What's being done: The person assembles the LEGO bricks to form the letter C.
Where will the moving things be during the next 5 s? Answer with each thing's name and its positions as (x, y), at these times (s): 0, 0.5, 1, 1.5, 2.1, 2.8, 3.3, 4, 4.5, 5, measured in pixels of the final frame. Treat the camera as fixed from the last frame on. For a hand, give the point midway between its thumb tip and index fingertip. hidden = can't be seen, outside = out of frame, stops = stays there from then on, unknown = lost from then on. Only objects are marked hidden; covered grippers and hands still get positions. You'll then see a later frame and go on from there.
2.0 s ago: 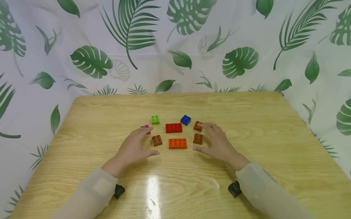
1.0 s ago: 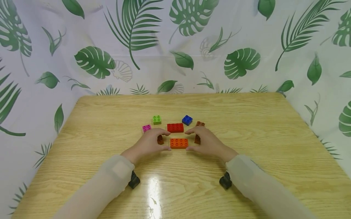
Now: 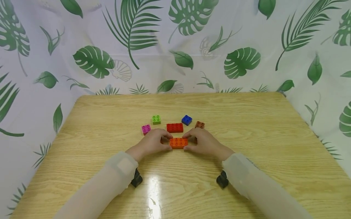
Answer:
long orange LEGO brick: (178, 143) (179, 144) (178, 154) (179, 163) stops
small brown LEGO brick: (199, 139) (199, 139) (199, 139) (199, 139) (199, 139) (199, 139) (199, 139) (199, 139) (196, 142) (191, 154)
left hand: (178, 140) (178, 142) (177, 151) (177, 159) stops
right hand: (188, 140) (189, 142) (188, 151) (188, 159) (189, 161) (195, 149) (203, 136) (202, 136) (199, 140) (194, 152)

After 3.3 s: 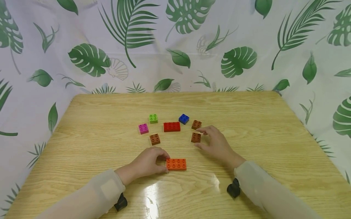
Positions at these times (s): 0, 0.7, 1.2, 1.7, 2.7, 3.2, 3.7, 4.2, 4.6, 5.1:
small brown LEGO brick: (196, 137) (196, 138) (193, 140) (188, 153) (187, 161) stops
right hand: (200, 135) (199, 135) (196, 139) (191, 151) (189, 158) stops

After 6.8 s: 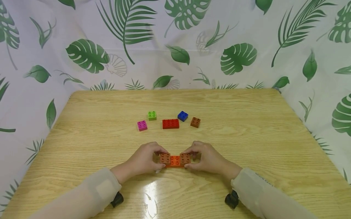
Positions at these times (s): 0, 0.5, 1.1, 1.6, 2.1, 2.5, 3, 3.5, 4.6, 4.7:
right hand: (188, 156) (188, 156) (188, 156) (188, 156) (188, 156) (190, 154) (202, 134) (204, 123) (199, 122) (198, 123)

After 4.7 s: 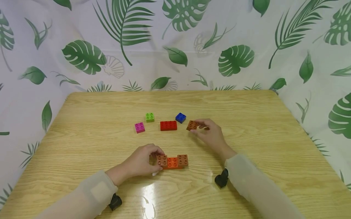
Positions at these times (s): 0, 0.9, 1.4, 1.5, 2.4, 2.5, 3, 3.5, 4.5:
small brown LEGO brick: (192, 125) (165, 157) (162, 158) stops
small pink LEGO brick: (140, 127) (140, 127) (140, 127) (140, 127) (140, 127) (140, 127) (140, 127) (139, 127) (144, 136)
left hand: (170, 158) (169, 157) (170, 157) (169, 158) (166, 156) (162, 152) (145, 128) (147, 126) (153, 135)
right hand: (196, 125) (172, 153) (168, 154) stops

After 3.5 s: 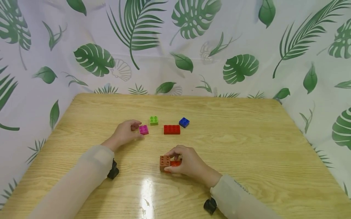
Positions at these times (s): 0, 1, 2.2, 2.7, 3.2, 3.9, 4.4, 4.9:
small pink LEGO brick: (144, 130) (149, 138) (165, 158) stops
left hand: (151, 128) (157, 137) (171, 156) stops

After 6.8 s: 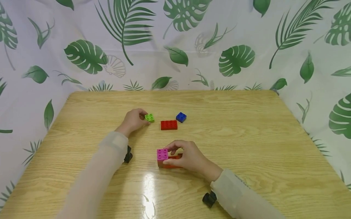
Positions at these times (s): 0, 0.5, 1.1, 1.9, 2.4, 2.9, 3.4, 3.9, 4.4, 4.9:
small brown LEGO brick: (180, 156) (180, 155) (180, 155) (180, 155) (180, 156) (180, 156) (184, 162) (183, 159) stops
small lime green LEGO brick: (149, 117) (148, 129) (158, 150) (162, 151) stops
left hand: (156, 118) (156, 128) (165, 146) (169, 149) stops
right hand: (171, 153) (170, 153) (171, 153) (171, 153) (171, 153) (171, 153) (177, 145) (179, 131) (176, 123) (173, 125)

